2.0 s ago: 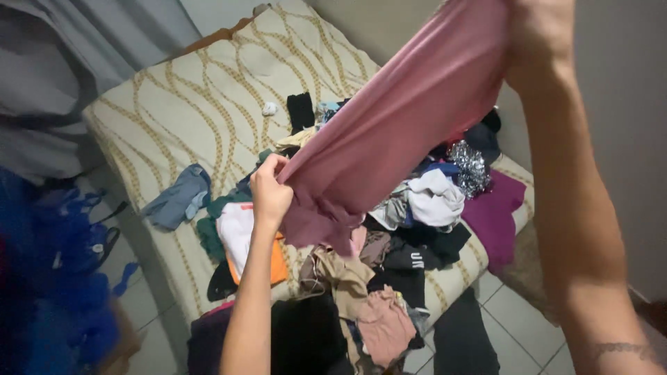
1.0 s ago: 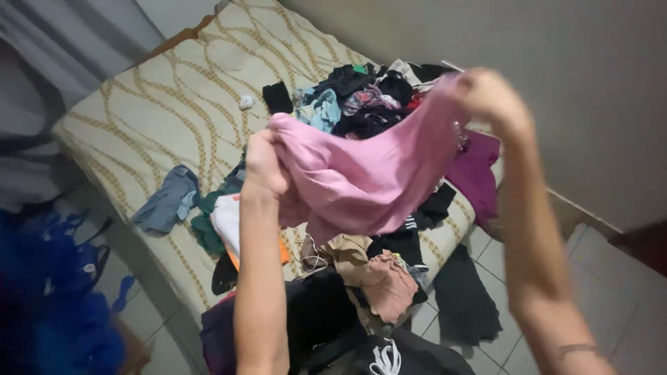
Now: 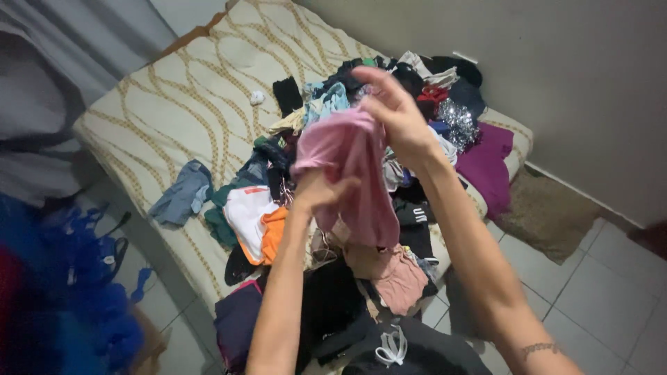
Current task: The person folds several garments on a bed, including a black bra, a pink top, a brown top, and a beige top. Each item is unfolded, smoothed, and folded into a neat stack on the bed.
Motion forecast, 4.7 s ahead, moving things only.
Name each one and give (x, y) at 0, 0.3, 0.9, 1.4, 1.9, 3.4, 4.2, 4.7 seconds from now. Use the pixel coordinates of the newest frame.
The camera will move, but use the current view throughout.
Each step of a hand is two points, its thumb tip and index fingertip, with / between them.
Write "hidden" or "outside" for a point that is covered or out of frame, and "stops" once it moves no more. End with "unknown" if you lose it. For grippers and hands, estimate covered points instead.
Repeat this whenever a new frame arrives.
pink short-sleeved top: (352, 167) (371, 137) (345, 192) (307, 187) (335, 167) (339, 150) (376, 128) (335, 114)
left hand: (366, 177)/(348, 150) (347, 208)/(332, 200) (332, 150)/(328, 155) (271, 152)/(270, 137) (274, 178)/(269, 140) (280, 121)/(280, 110) (286, 155)/(295, 146) (214, 91)/(223, 68)
right hand: (357, 108)/(356, 73) outside/(428, 7) (361, 191)/(359, 176) (343, 188)/(336, 184) (368, 128)/(362, 129) (402, 97)/(411, 77) (439, 11)/outside (463, 16)/(456, 11)

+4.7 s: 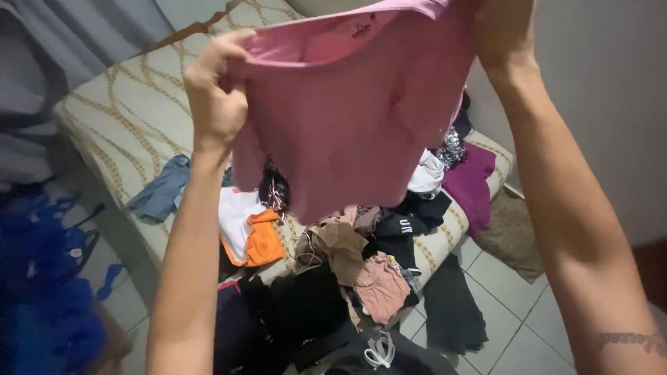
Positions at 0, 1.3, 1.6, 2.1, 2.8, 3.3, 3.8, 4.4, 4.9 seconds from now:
pink short-sleeved top: (344, 115) (338, 130) (335, 135) (318, 153) (287, 176) (251, 173) (187, 189) (145, 245) (109, 354)
left hand: (231, 79)/(246, 56) (228, 101)/(232, 87) (214, 107)/(222, 87) (222, 112)/(225, 111) (167, 146)/(169, 138) (138, 170)/(129, 141) (43, 167)/(64, 148) (7, 236)/(47, 207) outside
right hand: (466, 37)/(461, 32) (444, 37)/(452, 28) (465, 43)/(456, 42) (395, 74)/(411, 81) (369, 84)/(352, 84) (333, 93)/(318, 86) (263, 83)/(270, 84) (158, 153)/(144, 134) (146, 288)/(148, 313)

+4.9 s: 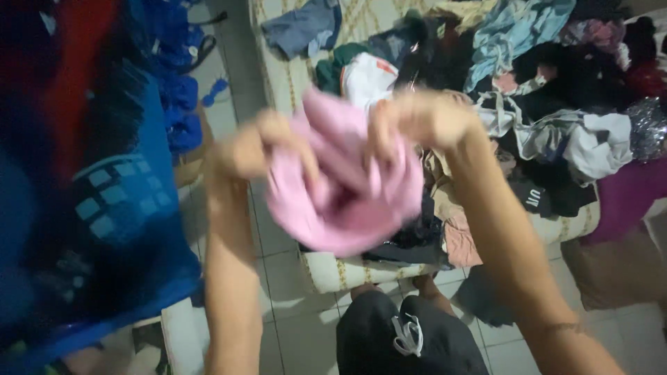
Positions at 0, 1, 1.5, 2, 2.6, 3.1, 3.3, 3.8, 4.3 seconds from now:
pink short-sleeved top: (342, 177) (330, 191) (331, 190) (324, 200) (322, 185) (324, 189) (324, 189) (320, 237) (315, 200)
left hand: (291, 172)/(309, 184) (318, 228)/(303, 222) (330, 218)/(323, 219) (301, 212)/(295, 202) (293, 206)/(286, 189) (299, 195)/(291, 197) (304, 198)/(296, 195) (289, 199)/(289, 211) (287, 190)/(279, 187)
right hand: (416, 131)/(379, 156) (359, 241)/(359, 237) (357, 218)/(344, 235) (383, 212)/(379, 213) (351, 200)/(351, 201) (348, 188)/(360, 179) (334, 186)/(342, 192) (354, 231)/(348, 231) (350, 200)/(358, 192)

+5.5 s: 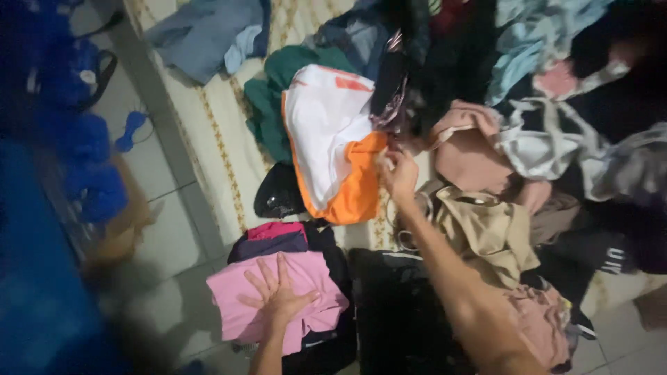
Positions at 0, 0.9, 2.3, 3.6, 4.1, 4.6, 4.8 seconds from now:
pink short-sleeved top: (276, 297) (287, 320) stops
shiny metallic brown top: (394, 109) (575, 333) hidden hidden outside (426, 328) (425, 327)
left hand: (321, 297)/(278, 256) (435, 274)/(450, 251) unknown
right hand: (380, 161)/(385, 160) outside unknown

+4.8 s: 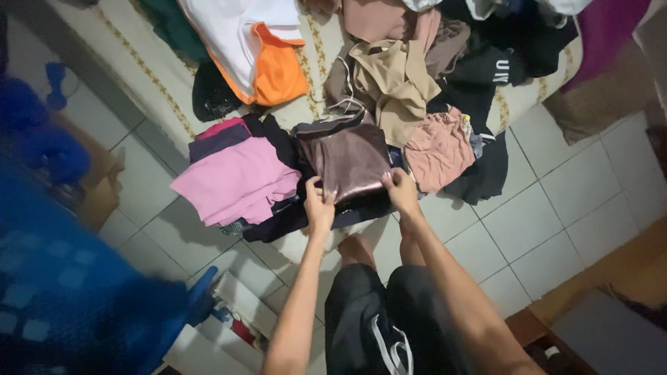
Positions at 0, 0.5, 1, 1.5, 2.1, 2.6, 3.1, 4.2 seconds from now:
shiny metallic brown top: (349, 161) (351, 166) (350, 175) (351, 184) (355, 174) (365, 195) stops
beige sleeveless top: (396, 85) (396, 85) (396, 85) (396, 85) (394, 74) (390, 97) (408, 119) (439, 117)
left hand: (332, 193)/(318, 178) (342, 189)/(334, 176) (360, 193)/(352, 172) (361, 201)/(354, 181) (352, 188)/(343, 163) (382, 95)/(381, 109) (375, 106)/(382, 101) (423, 57)/(458, 25)
right hand: (382, 176)/(387, 174) (385, 181)/(391, 165) (359, 182)/(361, 161) (360, 188)/(363, 168) (390, 93)/(413, 71) (424, 111)/(426, 116) (497, 154)/(526, 138) (624, 54)/(586, 61)

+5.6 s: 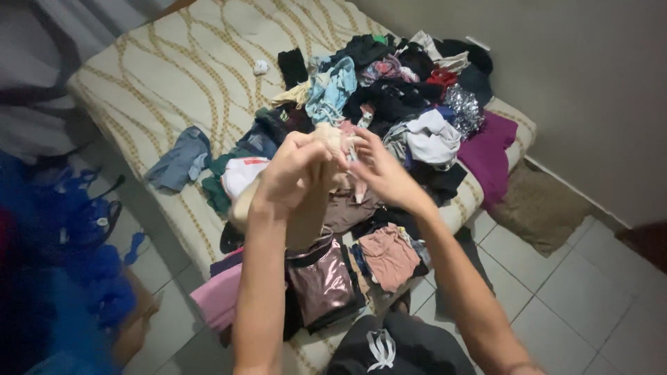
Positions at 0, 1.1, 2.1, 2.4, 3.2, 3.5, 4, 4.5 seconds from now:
beige sleeveless top: (307, 193) (337, 156) (301, 190) (299, 189) (277, 205) (290, 245) (329, 297) (324, 291)
left hand: (342, 163)/(346, 164) (262, 138)/(276, 151) (232, 174)/(246, 166) (225, 181)/(232, 174) (224, 202)/(224, 195) (279, 278)/(282, 270) outside/(342, 373) (339, 354)/(334, 358)
right hand: (348, 183)/(348, 137) (391, 92)/(388, 92) (356, 128)/(350, 130) (355, 141)/(330, 134) (313, 155)/(302, 149) (326, 243)/(320, 245) (375, 342)/(373, 348) (361, 306)/(357, 305)

